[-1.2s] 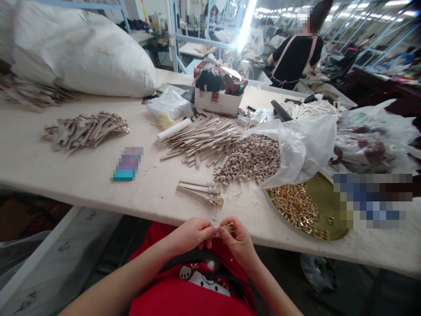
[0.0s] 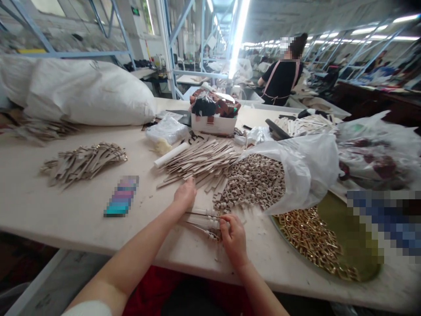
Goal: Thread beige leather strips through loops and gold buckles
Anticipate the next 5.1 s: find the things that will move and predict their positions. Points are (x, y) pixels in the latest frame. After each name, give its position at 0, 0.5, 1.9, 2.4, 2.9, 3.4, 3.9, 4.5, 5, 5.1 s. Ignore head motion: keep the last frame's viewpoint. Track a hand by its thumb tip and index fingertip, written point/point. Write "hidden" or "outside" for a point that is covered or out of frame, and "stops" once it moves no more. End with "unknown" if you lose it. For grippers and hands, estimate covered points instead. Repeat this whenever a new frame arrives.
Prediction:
beige leather strip: hidden hidden (216, 259) (208, 280) (199, 271) (196, 265) (194, 268) (198, 273) (200, 262) (199, 263)
small beige leather loop: hidden hidden hidden (238, 226) (226, 239) (222, 250) (220, 258) hidden hidden hidden
left hand: (195, 189)/(194, 181) (194, 191)/(197, 192) (228, 246)/(230, 234) (222, 262)/(227, 246) (215, 250)/(219, 255) (212, 254)/(214, 261) (208, 263)/(208, 271) (218, 264)/(221, 246) (219, 242)/(217, 251) (219, 244)/(216, 253)
right hand: (223, 222)/(221, 221) (228, 232)/(223, 233) (262, 206)/(261, 205) (240, 224)/(240, 218) (230, 240)/(228, 233) (222, 254)/(220, 241) (226, 256)/(222, 250) (217, 261)/(218, 258) (239, 212)/(239, 214) (240, 219)/(241, 217)

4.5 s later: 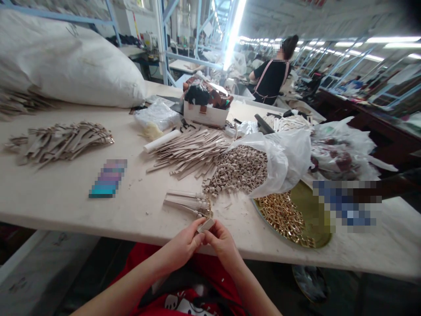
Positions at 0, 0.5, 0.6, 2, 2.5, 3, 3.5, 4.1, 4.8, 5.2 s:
beige leather strip: (187, 242) (189, 233) (188, 235) (186, 238) (186, 234) (186, 240) (187, 247) (186, 246) (192, 245) (191, 249)
gold buckle: hidden hidden hidden hidden (208, 219) (208, 227) (212, 225) (208, 232) (201, 234) (198, 237)
left hand: (205, 234)/(208, 221) (207, 217)/(205, 225) (207, 218)/(204, 226) (205, 229)/(206, 228) (203, 222)/(204, 224) (202, 228)/(201, 232) (202, 236)/(202, 245) (203, 237)/(202, 247) (207, 237)/(203, 246) (206, 241)/(202, 245)
right hand: (204, 232)/(206, 230) (225, 195)/(226, 197) (226, 201)/(227, 199) (206, 230)/(203, 228) (204, 230)/(205, 214) (206, 238)/(206, 218) (215, 228)/(216, 222) (212, 227)/(210, 222) (206, 235)/(203, 233) (204, 243)/(203, 234)

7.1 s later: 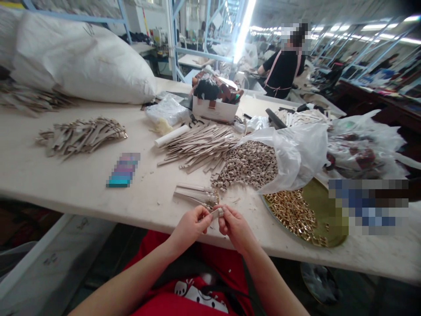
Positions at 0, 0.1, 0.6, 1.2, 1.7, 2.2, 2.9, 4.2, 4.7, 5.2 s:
beige leather strip: (199, 226) (198, 228) (201, 227) (204, 223) (205, 233) (204, 244) (204, 236) (203, 226) stops
gold buckle: (206, 221) (206, 221) (206, 220) (214, 223) (225, 225) (226, 241) (222, 234) (222, 224) hidden hidden
small beige leather loop: (220, 212) (219, 214) (213, 220) (214, 226) (215, 231) (212, 245) (213, 236) (211, 225) stops
left hand: (214, 215)/(209, 222) (213, 218)/(207, 226) (210, 225)/(215, 219) (213, 221)/(210, 220) (215, 236)/(211, 233) (212, 246)/(213, 244) (215, 237)/(209, 237) (213, 231)/(206, 237) (212, 227)/(207, 242) (214, 228)/(208, 241)
right hand: (223, 207)/(215, 211) (223, 209)/(214, 213) (218, 215)/(218, 222) (218, 220)/(214, 225) (221, 224)/(225, 226) (217, 243)/(215, 244) (216, 233)/(214, 234) (216, 222)/(215, 223) (215, 223)/(209, 224) (217, 224)/(211, 224)

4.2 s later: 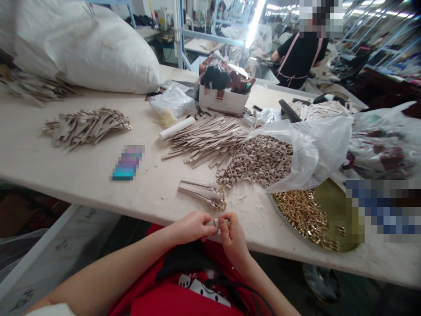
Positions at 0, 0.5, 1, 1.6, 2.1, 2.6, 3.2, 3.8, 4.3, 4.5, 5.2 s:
beige leather strip: (208, 225) (206, 226) (206, 226) (207, 218) (205, 187) (201, 184) (201, 184) (201, 184) (201, 184) (201, 184) hidden
beige leather strip: hidden hidden hidden hidden hidden (213, 165) (227, 215) (199, 220) (207, 232) (205, 237) (211, 229)
gold buckle: (228, 223) hidden hidden hidden (218, 189) (224, 188) hidden hidden hidden hidden hidden
small beige leather loop: (216, 223) (216, 224) (216, 224) (220, 218) (214, 189) hidden hidden hidden hidden hidden hidden
small beige leather loop: hidden hidden hidden hidden hidden hidden hidden hidden (249, 182) (234, 202) (222, 221)
left hand: (218, 230)/(211, 235) (218, 227)/(212, 241) (219, 227)/(213, 240) (218, 219)/(211, 227) (211, 179)/(209, 181) (206, 171)/(207, 174) (203, 213)/(197, 216) (218, 192)/(222, 198) (226, 209)/(230, 216) (226, 213)/(228, 222) (224, 225)/(227, 216)
right hand: (221, 220)/(220, 222) (220, 222)/(214, 223) (222, 223)/(216, 222) (226, 216)/(220, 216) (220, 190)/(217, 184) (228, 190)/(224, 185) (243, 215)/(243, 221) (243, 199)/(239, 192) (250, 185)/(250, 186) (237, 202)/(238, 203) (223, 225)/(222, 224)

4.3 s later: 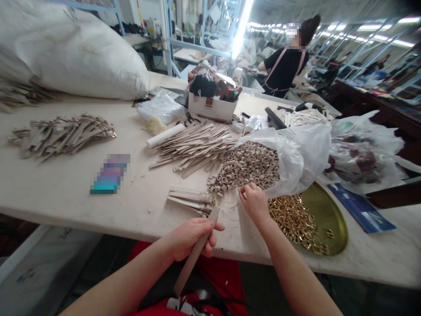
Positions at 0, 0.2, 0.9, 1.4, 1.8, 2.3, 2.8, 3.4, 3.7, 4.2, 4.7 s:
beige leather strip: (197, 250) (195, 256) (201, 246) (204, 236) (215, 233) (198, 242) (192, 247) (194, 248) (197, 251) (196, 250) (197, 240)
small beige leather loop: (240, 190) (225, 214) (213, 236) hidden hidden hidden hidden hidden hidden hidden hidden
gold buckle: hidden hidden hidden (279, 208) (247, 217) (220, 233) (214, 237) (222, 230) (213, 241) (207, 242) hidden
left hand: (217, 222)/(222, 229) (217, 227)/(220, 236) (215, 241)/(218, 230) (221, 229)/(218, 238) (233, 232)/(230, 230) (217, 234)/(215, 235) (211, 238)/(211, 241) (206, 243)/(204, 253) (208, 249)/(209, 253) (210, 246)/(204, 254) (215, 239)/(208, 240)
right hand: (241, 193)/(242, 194) (228, 213)/(229, 214) (214, 240)/(213, 239) (281, 208)/(282, 213) (250, 217)/(252, 222) (216, 232)/(221, 234) (214, 246)/(214, 226) (223, 232)/(222, 224) (217, 240)/(213, 235) (213, 246)/(212, 248) (215, 245)/(213, 248)

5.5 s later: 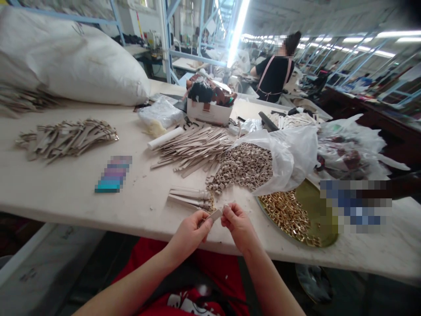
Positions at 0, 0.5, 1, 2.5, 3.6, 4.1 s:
beige leather strip: (199, 228) (193, 236) (198, 225) (202, 248) (195, 224) (193, 193)
gold buckle: hidden hidden (196, 225) (220, 248) (213, 222) (211, 195)
small beige leather loop: (223, 210) (210, 223) (208, 225) hidden hidden hidden
left hand: (213, 219)/(212, 226) (207, 229)/(206, 238) (204, 226)/(205, 218) (210, 249)/(213, 249) (205, 224)/(202, 233) (191, 173)/(189, 173)
right hand: (224, 208)/(227, 211) (213, 222)/(213, 219) (220, 222)/(212, 227) (212, 246)/(209, 248) unknown

